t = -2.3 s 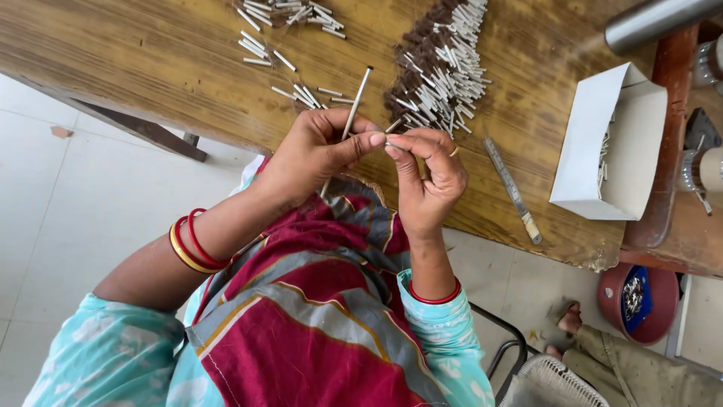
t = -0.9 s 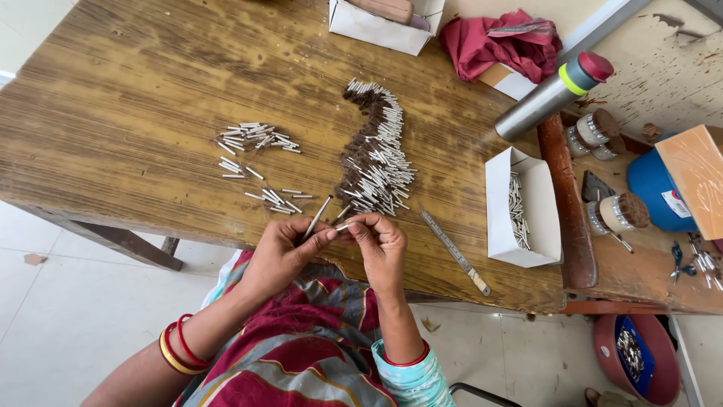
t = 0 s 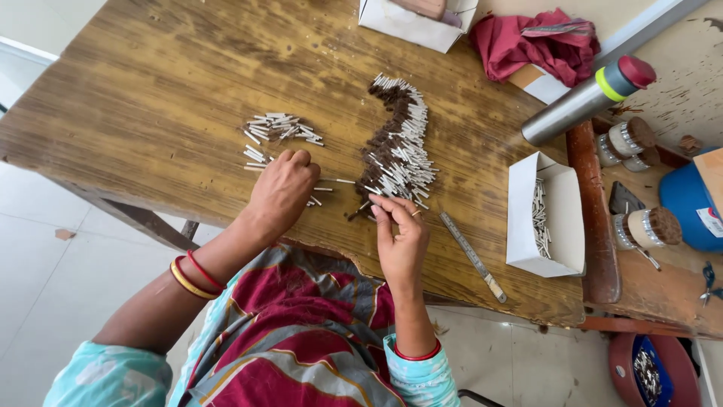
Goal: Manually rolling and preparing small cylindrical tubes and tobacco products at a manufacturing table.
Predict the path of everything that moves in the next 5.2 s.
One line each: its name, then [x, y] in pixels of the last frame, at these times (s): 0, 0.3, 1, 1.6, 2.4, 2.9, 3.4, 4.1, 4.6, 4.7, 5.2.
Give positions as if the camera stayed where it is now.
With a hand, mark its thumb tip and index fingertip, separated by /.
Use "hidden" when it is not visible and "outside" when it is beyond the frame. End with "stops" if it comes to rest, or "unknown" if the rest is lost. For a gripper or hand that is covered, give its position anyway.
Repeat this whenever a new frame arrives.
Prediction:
long thin pale stick: [303, 179] [323, 208] [318, 218] [326, 218] [312, 186] [321, 209] [314, 217] [331, 221] [322, 220] [321, 221] [287, 198]
small white tube: [339, 196] [347, 204] [386, 208] [361, 219] [363, 205] hidden hidden hidden hidden hidden hidden
small white tube: [323, 189] [323, 189] [323, 189] [323, 189] [340, 208] [350, 219] [390, 208] [390, 211] [359, 220] [359, 219] [375, 204]
left hand: [305, 182]/[307, 179] [341, 211]/[353, 202] [328, 228]/[338, 212] [346, 227]/[348, 227] [316, 192]/[322, 187] [341, 216]/[345, 220] [328, 225]/[337, 207] [335, 227]/[339, 217] [345, 227]/[346, 227] [345, 227]/[346, 228] [304, 199]/[311, 190]
right hand: [375, 208]/[375, 196] [351, 222]/[358, 201] [391, 210]/[387, 206] [365, 220]/[362, 216] [369, 216]/[369, 204] [351, 225]/[356, 217] [396, 208]/[391, 205] [389, 213]/[384, 210] [365, 220]/[363, 216] [369, 218]/[367, 217] [374, 211]/[371, 205]

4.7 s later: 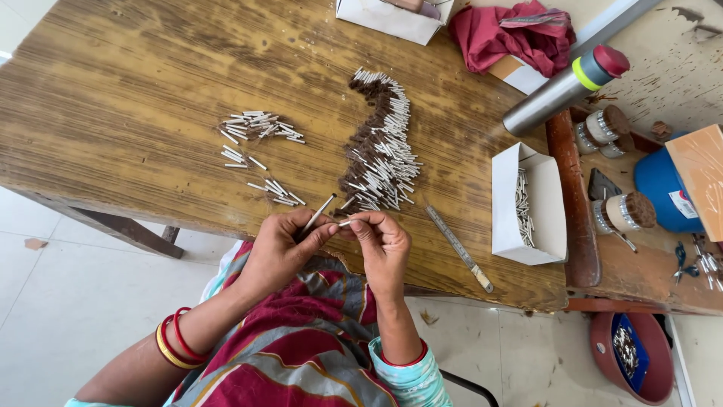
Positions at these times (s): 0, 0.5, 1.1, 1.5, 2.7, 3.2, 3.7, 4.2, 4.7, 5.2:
long thin pale stick: [307, 226] [271, 204] [302, 211] [293, 214] [309, 223] [317, 235] [308, 223] [302, 228] [311, 227] [311, 226]
small white tube: [346, 223] [362, 207] hidden hidden hidden hidden hidden hidden hidden hidden
small white tube: hidden hidden [333, 209] [360, 209] [342, 220] [366, 189] hidden hidden hidden hidden
small white tube: hidden hidden [333, 227] [333, 227] [333, 227] [336, 230] [339, 234] [370, 213] [349, 225] [347, 224]
left hand: [332, 231]/[333, 232] [288, 204]/[296, 195] [319, 211]/[324, 182] [304, 219]/[312, 203] [330, 232]/[331, 235] [319, 244]/[329, 238] [328, 225]/[333, 230] [316, 234]/[323, 219] [334, 233]/[336, 236] [335, 233]/[336, 239]
right hand: [356, 221]/[354, 220] [360, 213]/[358, 207] [336, 218]/[337, 204] [360, 211]/[356, 208] [354, 218]/[350, 211] [370, 202]/[369, 188] [341, 232]/[343, 227] [372, 216]/[368, 212] [349, 226]/[348, 220] [363, 219]/[358, 212]

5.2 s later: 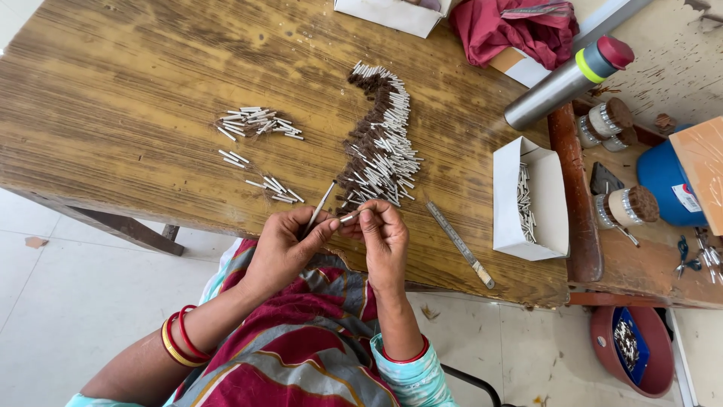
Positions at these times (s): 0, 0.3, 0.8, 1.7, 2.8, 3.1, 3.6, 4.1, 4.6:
long thin pale stick: [311, 220] [301, 212] [318, 192] [272, 182] [318, 211] [305, 199] [309, 220] [312, 219] [301, 217]
small white tube: [347, 218] [366, 208] hidden hidden hidden hidden hidden hidden hidden
small white tube: hidden hidden hidden hidden hidden hidden [374, 207] [345, 220] [362, 208]
left hand: [335, 227]/[336, 233] [322, 220]/[321, 213] [336, 199]/[332, 191] [280, 188]/[290, 187] [330, 218]/[339, 203] [322, 204]/[324, 187] [321, 227]/[329, 211] [333, 229]/[340, 231] [325, 229]/[321, 227]
right hand: [362, 212]/[358, 206] [366, 220]/[364, 212] [352, 226]/[356, 221] [359, 217]/[364, 212] [350, 217]/[351, 204] [348, 220]/[348, 214] [375, 209]/[371, 205] [357, 217]/[353, 216] [365, 210]/[358, 206]

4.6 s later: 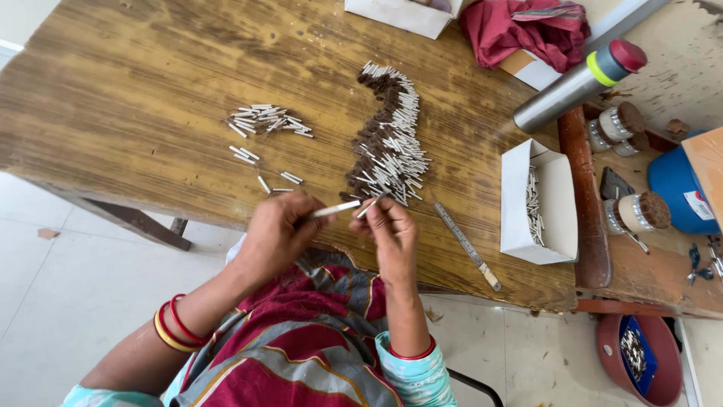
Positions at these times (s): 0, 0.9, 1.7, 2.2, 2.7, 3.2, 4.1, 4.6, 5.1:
long thin pale stick: [307, 216] [298, 172] [313, 210] [320, 211] [325, 214] [319, 216] [311, 199] [312, 215] [314, 228]
small white tube: hidden [346, 201] [387, 199] [379, 199] [354, 214] [349, 218] hidden hidden hidden
left hand: [330, 228]/[327, 226] [305, 181]/[311, 161] [325, 220]/[332, 203] [325, 224]/[334, 206] [343, 225]/[347, 229] [334, 222]/[343, 232] [316, 205]/[320, 192] [320, 228]/[328, 210] [331, 230]/[328, 225]
right hand: [370, 210]/[364, 206] [350, 205]/[349, 194] [397, 198]/[390, 196] [389, 199]/[382, 197] [359, 216]/[357, 209] [354, 219]/[349, 214] [351, 220]/[350, 214] [381, 204]/[376, 201] [385, 205]/[379, 203]

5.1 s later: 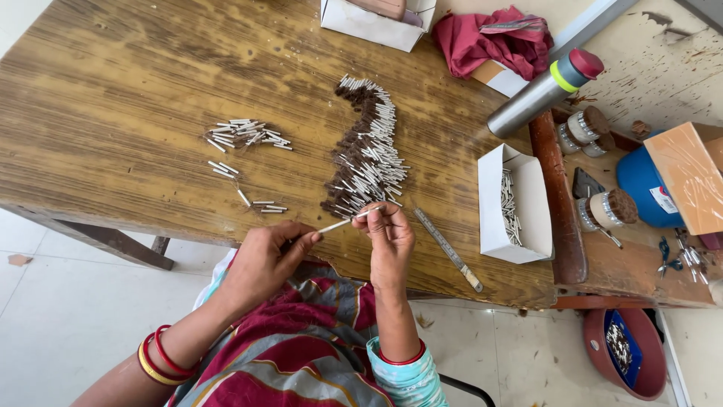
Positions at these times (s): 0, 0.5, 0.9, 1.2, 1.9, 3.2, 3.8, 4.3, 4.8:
long thin pale stick: [300, 237] [305, 232] [285, 224] [265, 206] [274, 202] [298, 219] [295, 226] [284, 199] [286, 204]
small white tube: [367, 213] [334, 229] [353, 203] [348, 190] hidden hidden hidden hidden hidden
small white tube: hidden hidden hidden hidden hidden [279, 195] [279, 195] [307, 201] [333, 206]
left hand: [317, 239]/[314, 235] [325, 242]/[326, 246] [304, 232]/[300, 222] [268, 209]/[272, 204] [281, 209]/[283, 190] [317, 231]/[322, 230] [317, 234]/[313, 234] [293, 203]/[297, 188] [305, 215]/[310, 195]
right hand: [369, 213]/[364, 211] [346, 219]/[342, 221] [349, 215]/[343, 212] [357, 204]/[358, 193] [327, 218]/[324, 215] [333, 222]/[332, 214] [337, 222]/[328, 217] [344, 213]/[343, 203] [329, 232]/[325, 226]

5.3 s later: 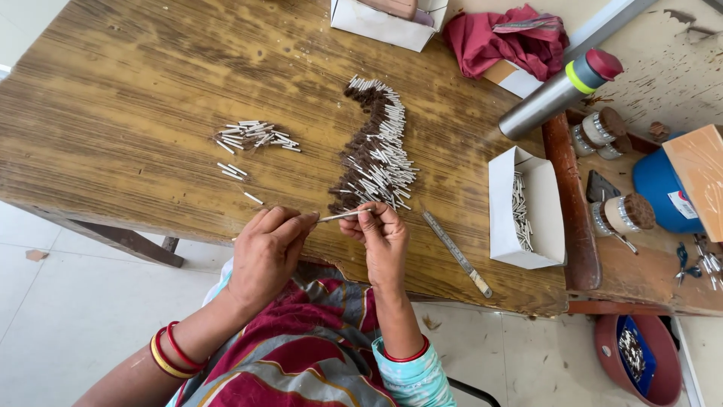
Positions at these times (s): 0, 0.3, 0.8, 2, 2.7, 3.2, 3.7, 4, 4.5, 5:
long thin pale stick: [297, 225] [300, 227] [305, 228] [285, 216] [303, 230] [303, 230] [282, 221] [269, 226] [299, 229] [288, 225]
small white tube: [364, 211] [343, 222] [337, 227] hidden hidden hidden hidden hidden hidden hidden
small white tube: hidden [285, 211] [285, 211] hidden [363, 212] [333, 228] [354, 207] [371, 186] hidden hidden
small white tube: [254, 199] [254, 199] [254, 199] [254, 199] [254, 199] [254, 199] [254, 199] [279, 212] [320, 233] [357, 212]
left hand: [308, 234]/[315, 218] [317, 231]/[320, 225] [324, 238]/[330, 241] [298, 226]/[297, 210] [304, 235]/[310, 221] [323, 239]/[329, 241] [298, 232]/[303, 219] [280, 229]/[294, 218] [315, 237]/[315, 233] [297, 230]/[302, 214]
right hand: [364, 213]/[360, 209] [352, 220]/[350, 217] [349, 221]/[344, 217] [334, 229]/[334, 226] [368, 212]/[363, 210] [346, 221]/[342, 220] [357, 210]/[350, 205] [373, 200]/[374, 188] [325, 237]/[325, 229] [353, 218]/[349, 214]

